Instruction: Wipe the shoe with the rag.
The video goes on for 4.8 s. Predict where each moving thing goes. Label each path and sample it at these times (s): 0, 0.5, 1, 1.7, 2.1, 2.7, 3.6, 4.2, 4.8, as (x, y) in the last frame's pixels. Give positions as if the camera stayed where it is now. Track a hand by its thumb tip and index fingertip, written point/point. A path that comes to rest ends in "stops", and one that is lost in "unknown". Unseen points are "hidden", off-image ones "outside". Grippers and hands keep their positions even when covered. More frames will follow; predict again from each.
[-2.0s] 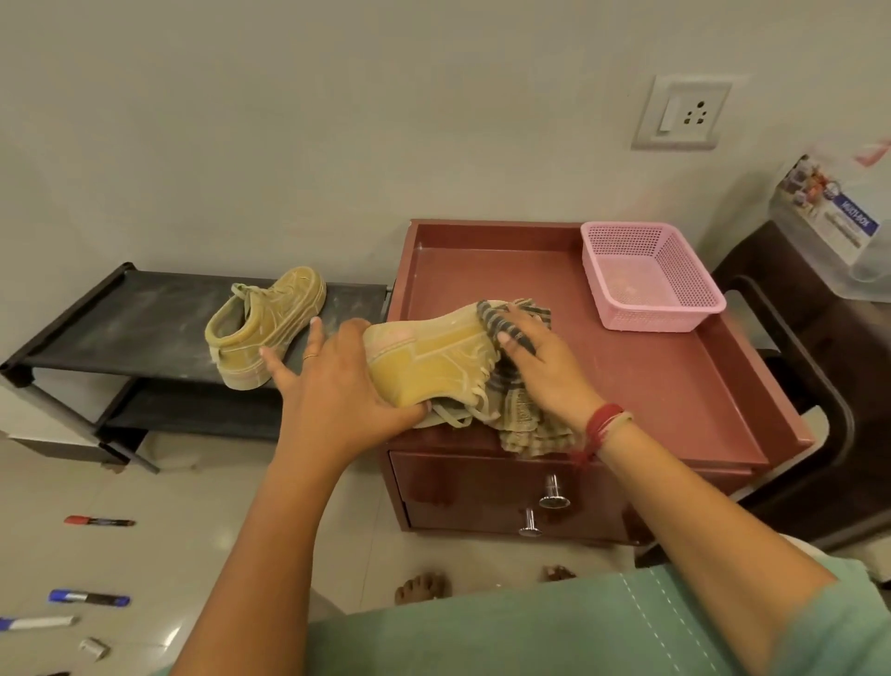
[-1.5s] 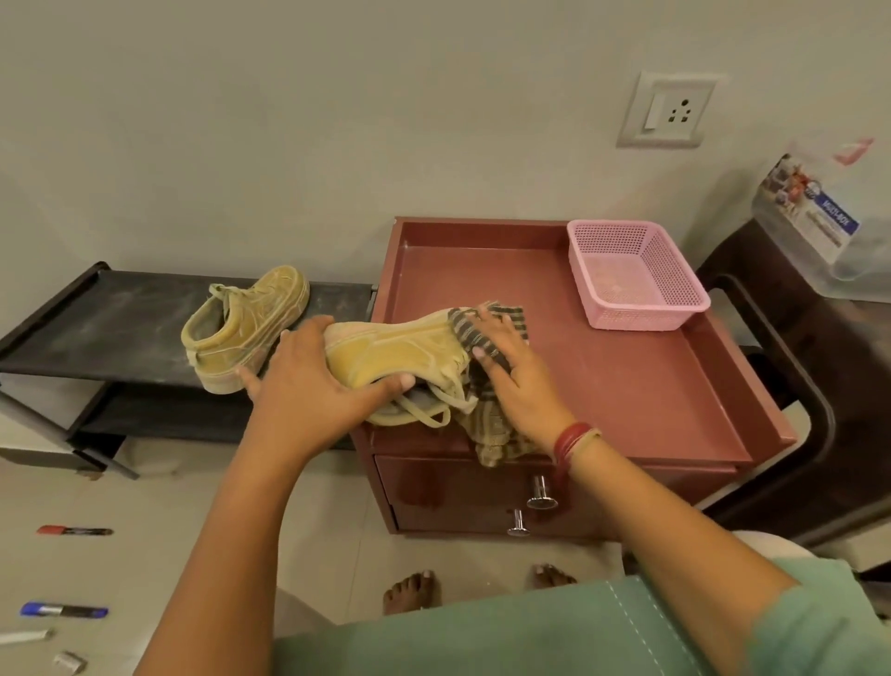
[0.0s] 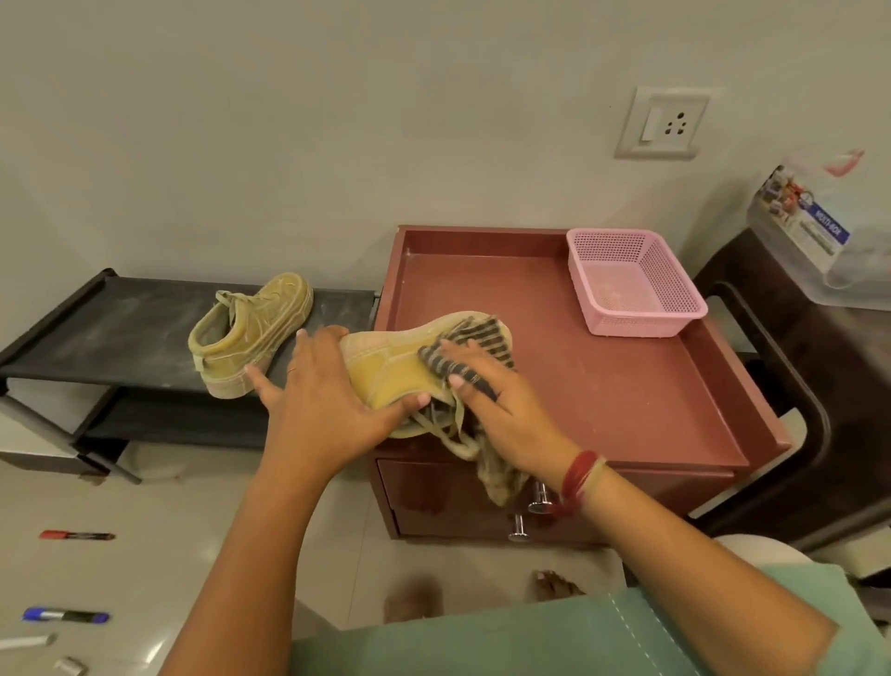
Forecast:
yellow sneaker: (409, 367) (418, 371) (426, 362) (422, 355) (375, 365) (417, 367) (407, 360) (418, 354) (420, 353)
striped checkered rag: (471, 365) (484, 344) (511, 396) (498, 406) (427, 351) (479, 337) (462, 354) (484, 370) (514, 350)
left hand: (430, 394)/(348, 331) (437, 406)/(355, 338) (427, 385)/(347, 332) (419, 365)/(341, 326) (423, 378)/(361, 335) (431, 384)/(357, 335) (424, 360)/(357, 335) (412, 344)/(349, 329) (387, 323)/(352, 325)
right hand: (449, 376)/(437, 340) (452, 347)/(444, 324) (527, 344)/(534, 319) (509, 350)/(502, 342) (410, 367)/(397, 329) (445, 346)/(442, 315) (447, 364)/(444, 325) (476, 345)/(486, 308) (478, 344)/(475, 318)

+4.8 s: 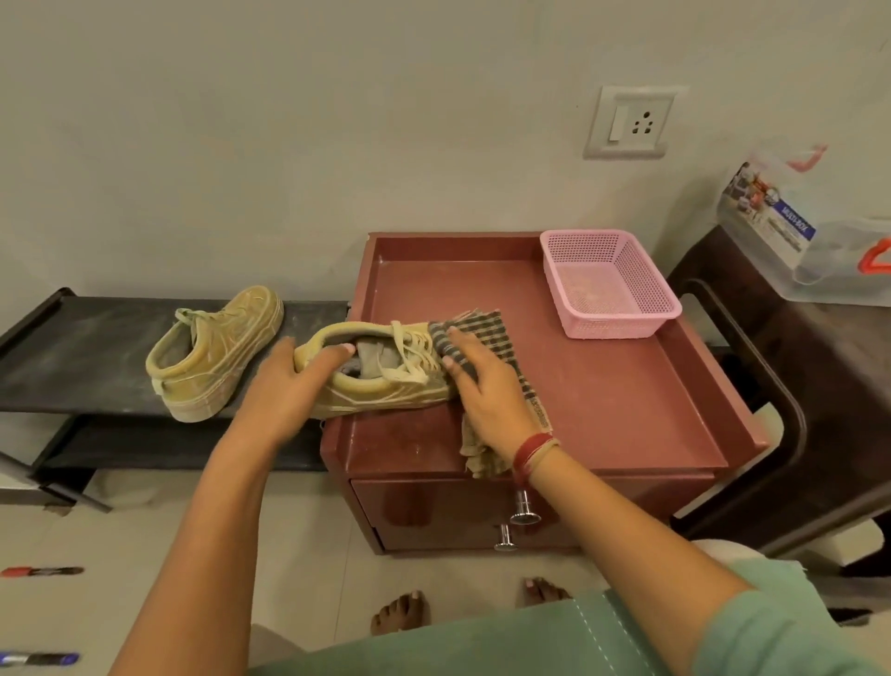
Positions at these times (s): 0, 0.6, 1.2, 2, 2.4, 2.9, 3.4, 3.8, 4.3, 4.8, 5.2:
yellow sneaker: (388, 368) (387, 369) (372, 379) (386, 381) (398, 378) (491, 339) (479, 368) (479, 357) (444, 377) (426, 385) (422, 357)
striped checkered rag: (487, 360) (506, 364) (451, 348) (474, 372) (559, 351) (577, 277) (526, 264) (484, 285) (466, 283) (447, 293) (468, 329)
left hand: (349, 341)/(317, 341) (345, 349)/(310, 338) (367, 395)/(320, 382) (356, 416)/(305, 366) (374, 408)/(309, 333) (548, 392)/(467, 251) (538, 404)/(450, 265) (531, 403)/(440, 275) (495, 410)/(408, 293) (476, 405)/(392, 294) (462, 405)/(376, 299)
right hand: (449, 356)/(446, 328) (491, 376)/(464, 335) (426, 338)/(414, 300) (458, 368)/(471, 329) (570, 318)/(561, 307) (599, 296)/(576, 233) (514, 336)/(459, 301) (534, 302)/(474, 258) (500, 357)/(434, 310) (485, 370)/(420, 328) (492, 344)/(435, 286)

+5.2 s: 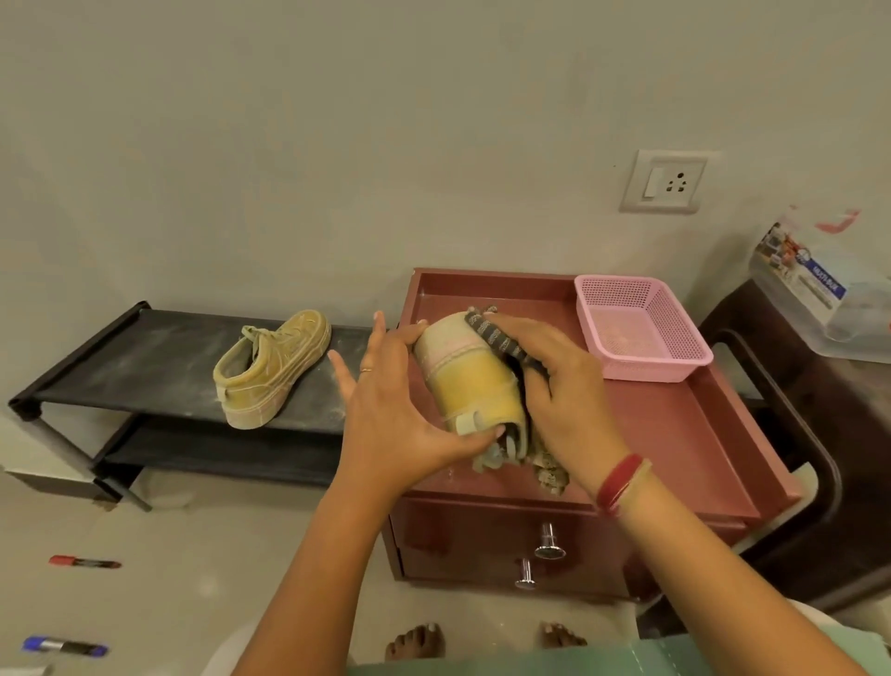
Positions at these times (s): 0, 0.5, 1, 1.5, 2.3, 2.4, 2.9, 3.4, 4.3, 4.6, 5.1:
yellow sneaker: (471, 381) (444, 398) (426, 423) (455, 414) (465, 415) (468, 412) (464, 409) (454, 407) (443, 405) (443, 406) (430, 408)
striped checkered rag: (512, 360) (485, 379) (473, 380) (522, 415) (523, 402) (527, 401) (540, 435) (534, 409) (531, 432) (531, 433) (516, 383)
left hand: (505, 426)/(432, 328) (462, 445)/(404, 356) (434, 466)/(396, 355) (465, 460)/(409, 353) (490, 465)/(421, 356) (488, 460)/(423, 353) (472, 458)/(411, 356) (449, 457)/(398, 356) (427, 446)/(377, 364) (426, 446)/(376, 366) (412, 447)/(367, 372)
right hand: (533, 374)/(485, 320) (505, 385)/(457, 344) (468, 413)/(434, 376) (536, 397)/(505, 362) (531, 398)/(494, 363) (536, 390)/(503, 355) (554, 392)/(521, 355) (542, 399)/(510, 363) (548, 404)/(521, 360) (548, 405)/(521, 365) (518, 406)/(487, 365)

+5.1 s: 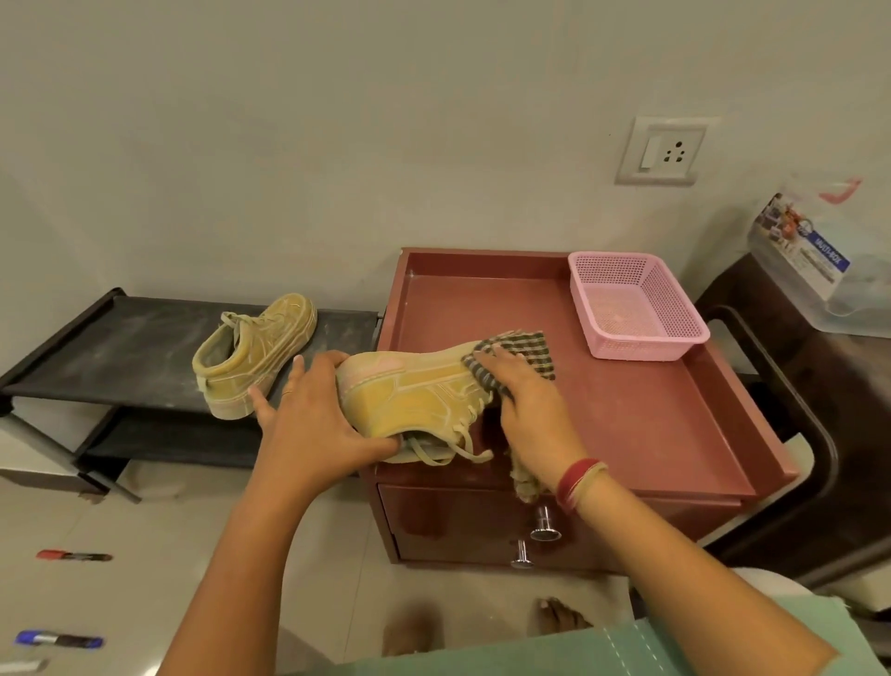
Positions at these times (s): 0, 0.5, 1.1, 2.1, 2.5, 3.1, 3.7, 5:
yellow sneaker: (420, 394) (428, 393) (424, 390) (414, 372) (435, 373) (402, 379) (411, 373) (456, 330)
striped checkered rag: (510, 365) (533, 426) (533, 428) (439, 336) (516, 401) (454, 353) (479, 342) (515, 365)
left hand: (402, 436)/(353, 358) (408, 439)/(353, 354) (410, 434)/(346, 356) (458, 399)/(362, 279) (441, 402)/(372, 309) (426, 410)/(361, 325) (416, 389)/(347, 330) (433, 345)/(446, 270)
right hand: (513, 389)/(480, 347) (543, 381)/(523, 344) (548, 390)/(530, 354) (418, 351)/(411, 296) (500, 380)/(501, 352) (444, 376)/(444, 325) (474, 345)/(481, 310) (535, 325)/(516, 298)

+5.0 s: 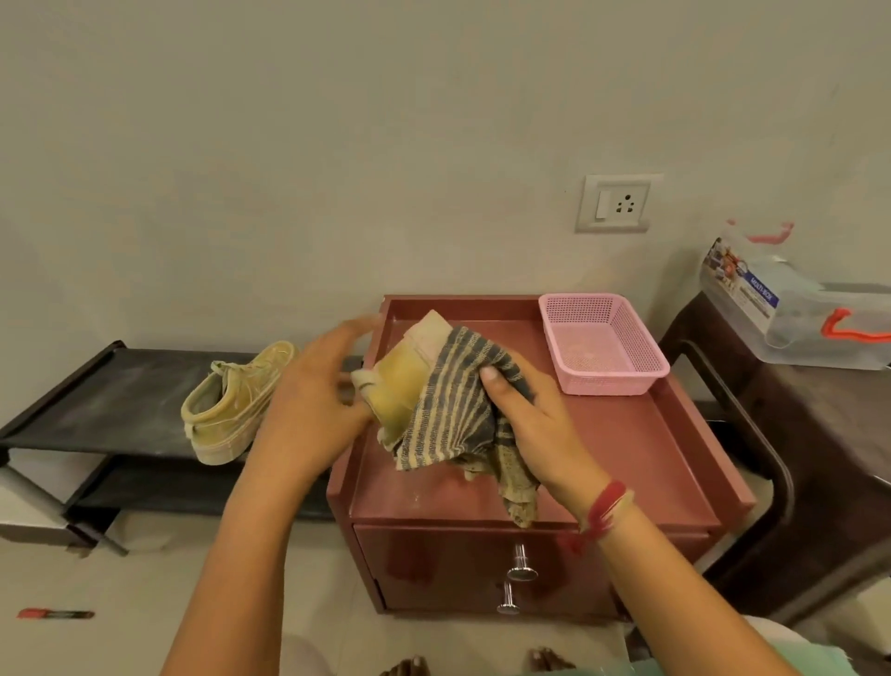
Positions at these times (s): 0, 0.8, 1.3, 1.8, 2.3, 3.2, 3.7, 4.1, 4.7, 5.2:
yellow sneaker: (408, 374) (422, 404) (406, 394) (382, 395) (401, 421) (375, 410) (374, 403) (377, 406) (380, 403) (382, 414)
striped checkered rag: (459, 404) (588, 336) (452, 396) (441, 399) (450, 414) (436, 410) (414, 423) (422, 416) (424, 414) (450, 411)
left hand: (390, 387)/(397, 321) (413, 445)/(381, 342) (424, 444)/(382, 334) (410, 450)/(376, 349) (412, 491)/(382, 380) (393, 470)/(373, 367) (388, 475)/(368, 368) (389, 476)/(373, 373) (393, 469)/(373, 376) (386, 475)/(365, 375)
right hand: (476, 367)/(459, 344) (591, 329)/(591, 286) (488, 432)/(439, 379) (458, 450)/(411, 400) (476, 463)/(424, 414) (446, 455)/(400, 417) (420, 480)/(371, 459) (432, 466)/(390, 438) (444, 478)/(384, 435) (444, 466)/(395, 420)

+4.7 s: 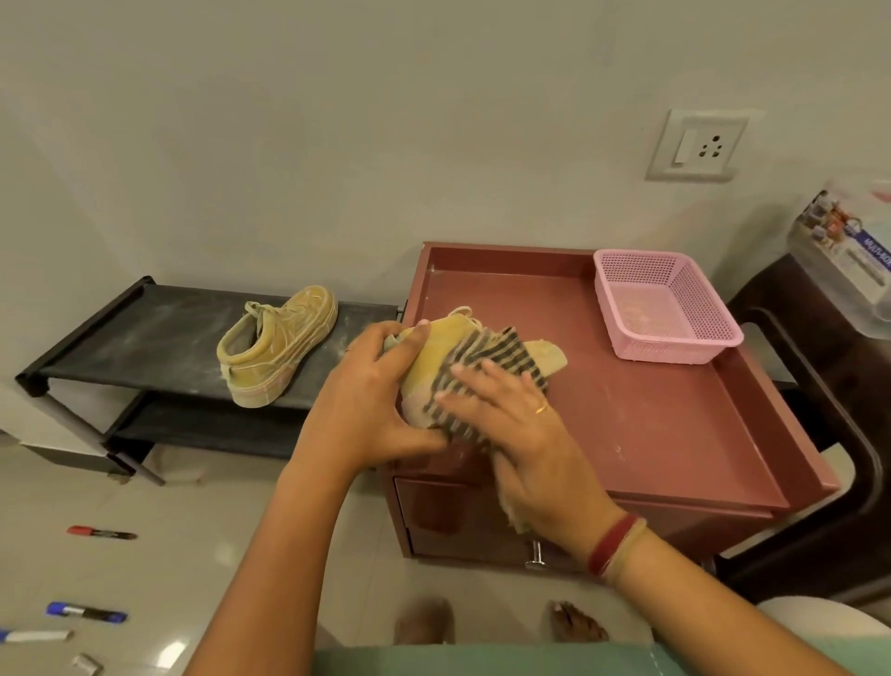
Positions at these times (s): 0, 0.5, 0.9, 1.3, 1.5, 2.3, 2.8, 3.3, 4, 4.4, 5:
yellow sneaker: (437, 355) (439, 367) (434, 368) (437, 371) (435, 371) (413, 373) (420, 371) (415, 367) (438, 374) stops
striped checkered rag: (487, 371) (514, 369) (506, 378) (519, 365) (519, 367) (491, 368) (492, 367) (472, 384) (520, 398) (530, 378) (530, 369)
left hand: (452, 428)/(427, 325) (445, 433)/(420, 325) (440, 432)/(415, 323) (439, 433)/(413, 325) (431, 433)/(406, 327) (409, 440)/(395, 324) (425, 418)/(402, 329) (422, 427)/(404, 343) (430, 424)/(410, 344) stops
right hand: (505, 440)/(444, 391) (503, 427)/(455, 375) (515, 417)/(466, 362) (531, 408)/(483, 352) (530, 407)/(477, 353) (482, 416)/(442, 374) (502, 404)/(459, 354) (474, 438)/(423, 391) (532, 398)/(492, 343) (533, 405)/(489, 357) (536, 402)/(490, 353)

